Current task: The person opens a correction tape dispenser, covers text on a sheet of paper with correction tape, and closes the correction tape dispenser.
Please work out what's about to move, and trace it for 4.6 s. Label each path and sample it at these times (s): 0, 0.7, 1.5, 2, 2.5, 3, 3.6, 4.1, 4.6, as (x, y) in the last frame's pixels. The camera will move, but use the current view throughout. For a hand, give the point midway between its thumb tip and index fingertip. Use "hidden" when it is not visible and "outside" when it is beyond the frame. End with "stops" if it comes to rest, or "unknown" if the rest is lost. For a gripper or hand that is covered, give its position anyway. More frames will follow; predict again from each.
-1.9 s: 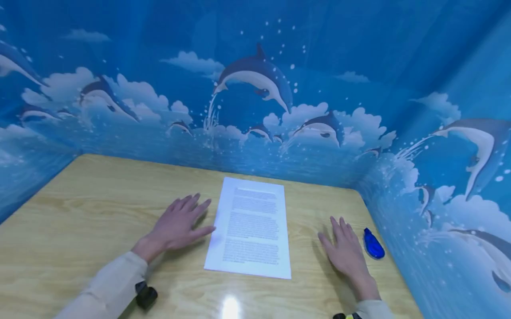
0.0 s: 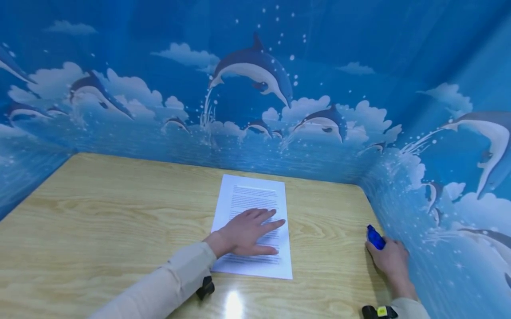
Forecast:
blue correction tape dispenser: (376, 238) (366, 230) (290, 212) (263, 222) (265, 219) (262, 219) (259, 222) stops
left hand: (280, 236) (255, 219) (224, 210) (214, 215) (215, 216) (221, 220) (244, 222) (245, 228) (250, 230)
right hand: (377, 241) (367, 229) (289, 211) (263, 221) (262, 218) (266, 212) (262, 216) stops

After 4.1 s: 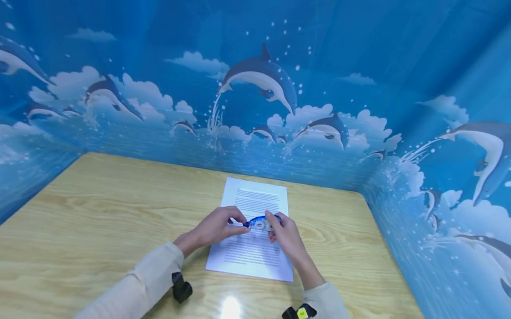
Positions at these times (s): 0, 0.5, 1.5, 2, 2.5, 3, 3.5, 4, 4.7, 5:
blue correction tape dispenser: (263, 224) (261, 223) (274, 219) (279, 217) (290, 199) (260, 193) (251, 193) stops
left hand: (248, 229) (253, 230) (232, 213) stops
right hand: (267, 219) (265, 218) (276, 213) (285, 209) (289, 192) (257, 186) (250, 186) stops

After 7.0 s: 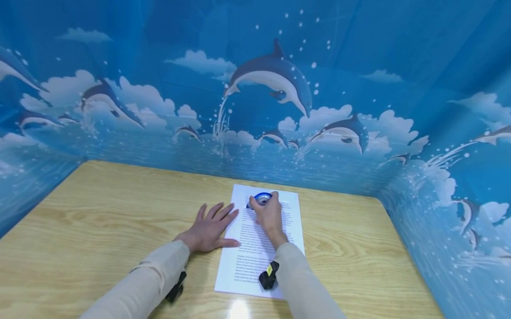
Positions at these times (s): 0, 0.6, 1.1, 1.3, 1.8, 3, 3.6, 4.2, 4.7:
blue correction tape dispenser: (262, 200) (265, 201) (268, 201) (269, 201) (272, 202) (280, 205) (286, 205) (291, 207) (296, 207)
right hand: (257, 196) (261, 197) (263, 198) (264, 198) (267, 199) (275, 201) (282, 201) (288, 203) (293, 203)

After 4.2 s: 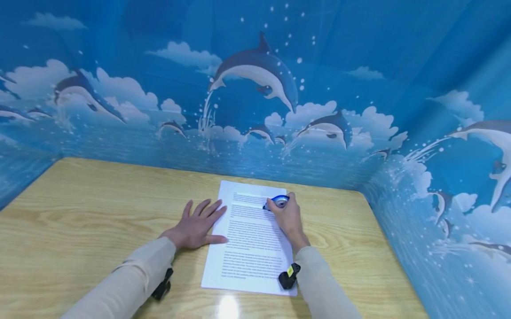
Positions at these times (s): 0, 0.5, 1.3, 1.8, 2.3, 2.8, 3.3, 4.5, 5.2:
blue correction tape dispenser: (279, 202) (283, 203) (292, 204) (294, 205) (295, 205) (298, 205) (296, 208) (273, 236) (273, 238)
right hand: (275, 199) (280, 199) (288, 201) (290, 202) (291, 202) (297, 200) (295, 203) (277, 227) (279, 231)

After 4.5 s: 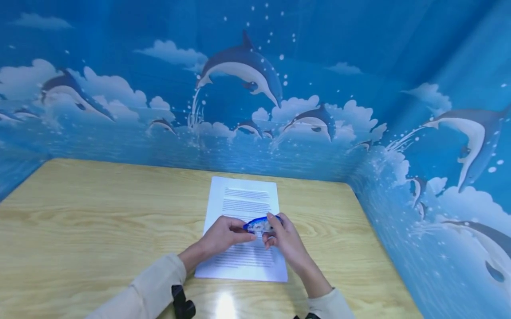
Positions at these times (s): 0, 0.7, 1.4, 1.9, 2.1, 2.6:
blue correction tape dispenser: (263, 226) (263, 228) (267, 238) (281, 225) (300, 220) (357, 232)
left hand: (255, 235) (245, 232) (247, 235) (243, 220) (250, 223) (287, 231)
right hand: (266, 218) (268, 222) (266, 234) (283, 226) (300, 222) (354, 232)

